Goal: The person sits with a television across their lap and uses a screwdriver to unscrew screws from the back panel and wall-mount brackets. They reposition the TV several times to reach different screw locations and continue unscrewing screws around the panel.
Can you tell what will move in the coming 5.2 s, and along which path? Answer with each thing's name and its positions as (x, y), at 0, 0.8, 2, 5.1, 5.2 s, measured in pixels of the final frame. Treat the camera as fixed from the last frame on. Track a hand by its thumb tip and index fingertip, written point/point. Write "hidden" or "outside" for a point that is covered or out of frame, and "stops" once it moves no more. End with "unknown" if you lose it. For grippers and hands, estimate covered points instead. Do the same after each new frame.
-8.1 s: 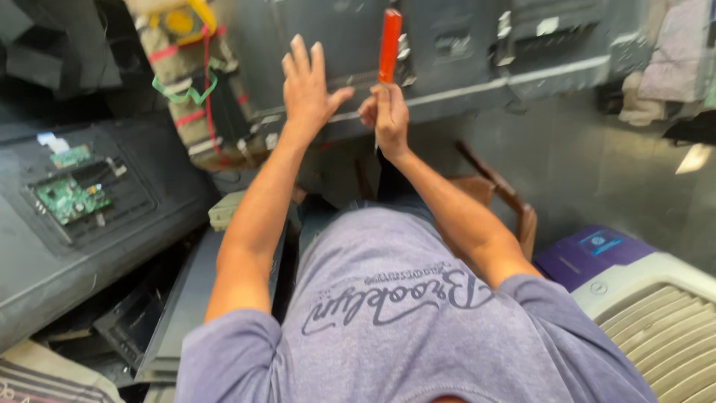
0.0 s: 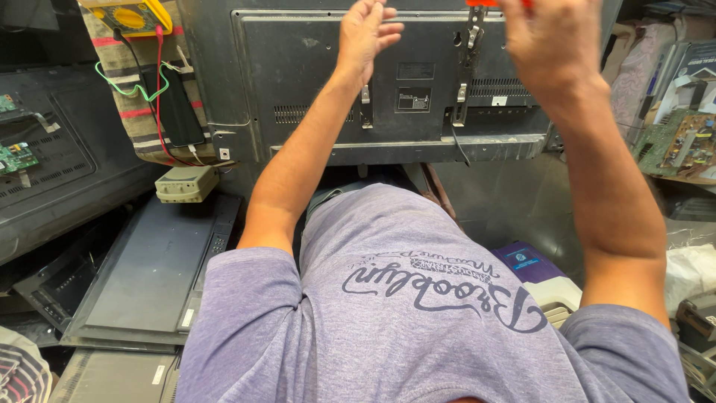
orange-handled screwdriver: (492, 3) (571, 121) (636, 195) (592, 230) (587, 220)
left hand: outside (460, 50)/(473, 48) (493, 159)/(528, 132) unknown
right hand: (512, 5)/(518, 6) (608, 148)/(612, 141) (634, 193)/(661, 199) (598, 247)/(607, 255) (596, 239)/(603, 244)

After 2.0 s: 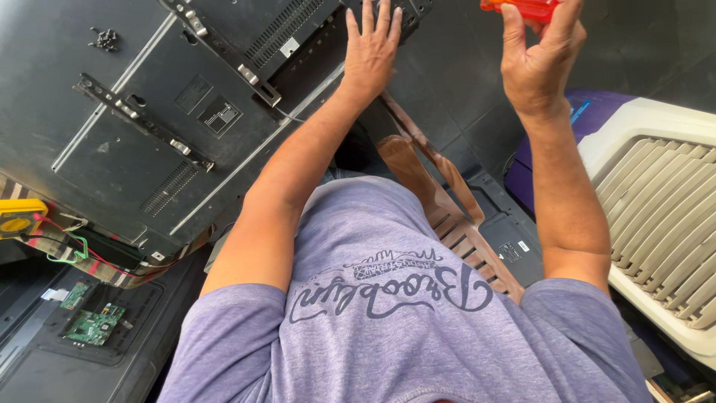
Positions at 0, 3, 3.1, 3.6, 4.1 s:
orange-handled screwdriver: (509, 6) (542, 64) (524, 58) (518, 61) (418, 69)
right hand: (507, 4)/outside (565, 77)/(590, 75) (553, 71)/(574, 67) (547, 74)/(564, 70) (441, 1)/(423, 12)

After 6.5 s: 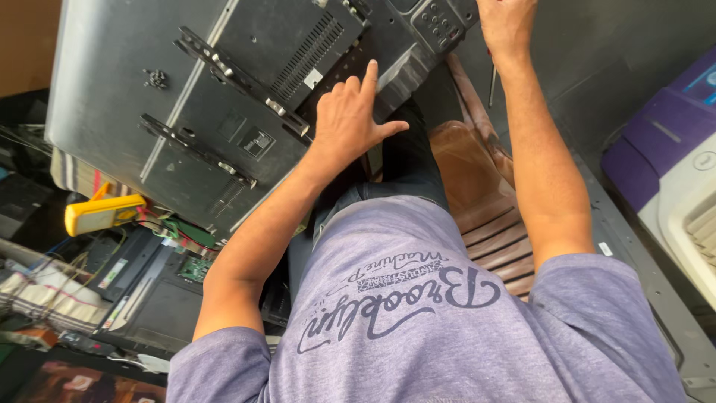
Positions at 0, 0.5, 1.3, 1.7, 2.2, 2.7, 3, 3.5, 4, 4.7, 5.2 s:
orange-handled screwdriver: (494, 62) (407, 84) (220, 132) (224, 133) (186, 219) (184, 231) (175, 226) (175, 215) (181, 213) (187, 201) (195, 206)
small dark screw: hidden hidden hidden hidden (214, 239) (227, 230) (224, 231) (200, 229) (203, 226) hidden hidden
left hand: (400, 126)/(368, 63) (398, 116)/(379, 59) (261, 178)/(267, 167) (255, 204)/(258, 198) (236, 213)/(238, 204) (236, 219)/(237, 211) (229, 227)/(233, 216) unknown

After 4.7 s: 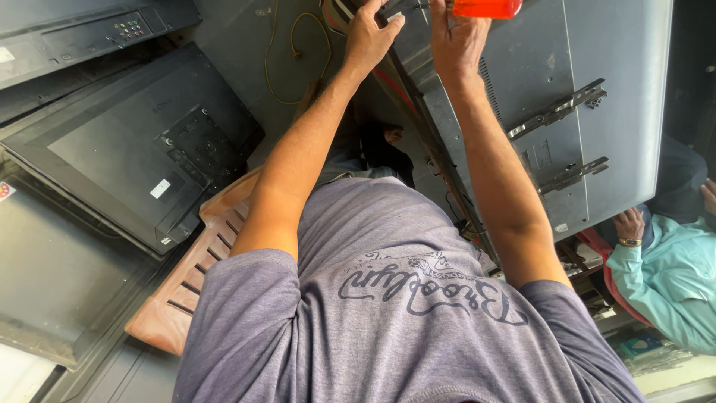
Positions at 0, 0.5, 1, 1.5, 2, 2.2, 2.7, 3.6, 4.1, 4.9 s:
orange-handled screwdriver: (464, 7) (455, 22) (456, 7) (450, 14) (445, 11) (443, 9) (564, 131) hidden hidden (596, 242)
left hand: (408, 7)/outside (405, 8)/outside (403, 9)/outside (402, 9)/outside (404, 8)/outside (402, 10)/outside (401, 37)/(401, 11) (508, 134)/(509, 134) (517, 124)/(518, 126) (544, 163)/(543, 167)
right hand: outside/(435, 8) (424, 8)/(424, 0) (426, 4)/(425, 2) (420, 4)/(421, 2) (419, 5)/outside (419, 3)/(419, 2) (544, 99)/(537, 94) (572, 113)/(558, 128) (568, 109)/(554, 125) (588, 211)/(582, 205)

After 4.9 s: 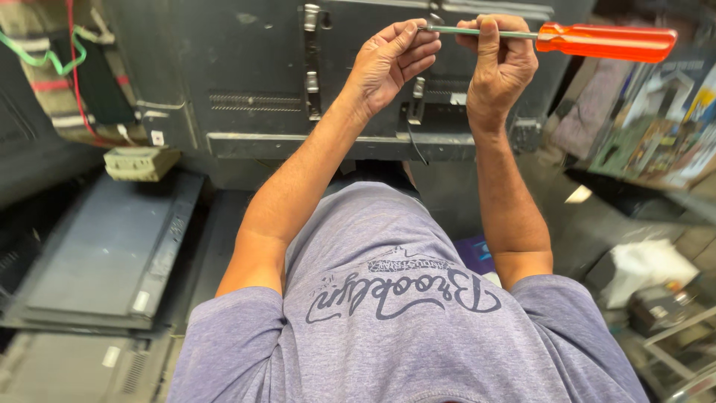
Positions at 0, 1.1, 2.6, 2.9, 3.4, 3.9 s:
orange-handled screwdriver: (550, 38) (548, 236) (543, 188) (542, 182) (543, 176) (533, 170)
small dark screw: (425, 28) (496, 160) (523, 152) (522, 151) hidden hidden
left hand: (407, 26)/(423, 24) (489, 146)/(486, 157) (455, 149)/(481, 143) (459, 152)/(483, 144) (469, 153)/(489, 143) (530, 174)/(556, 158)
right hand: (489, 24)/(481, 22) (532, 201)/(528, 194) (532, 163)/(529, 162) (531, 159)/(528, 159) (536, 154)/(536, 153) (514, 145)/(516, 147)

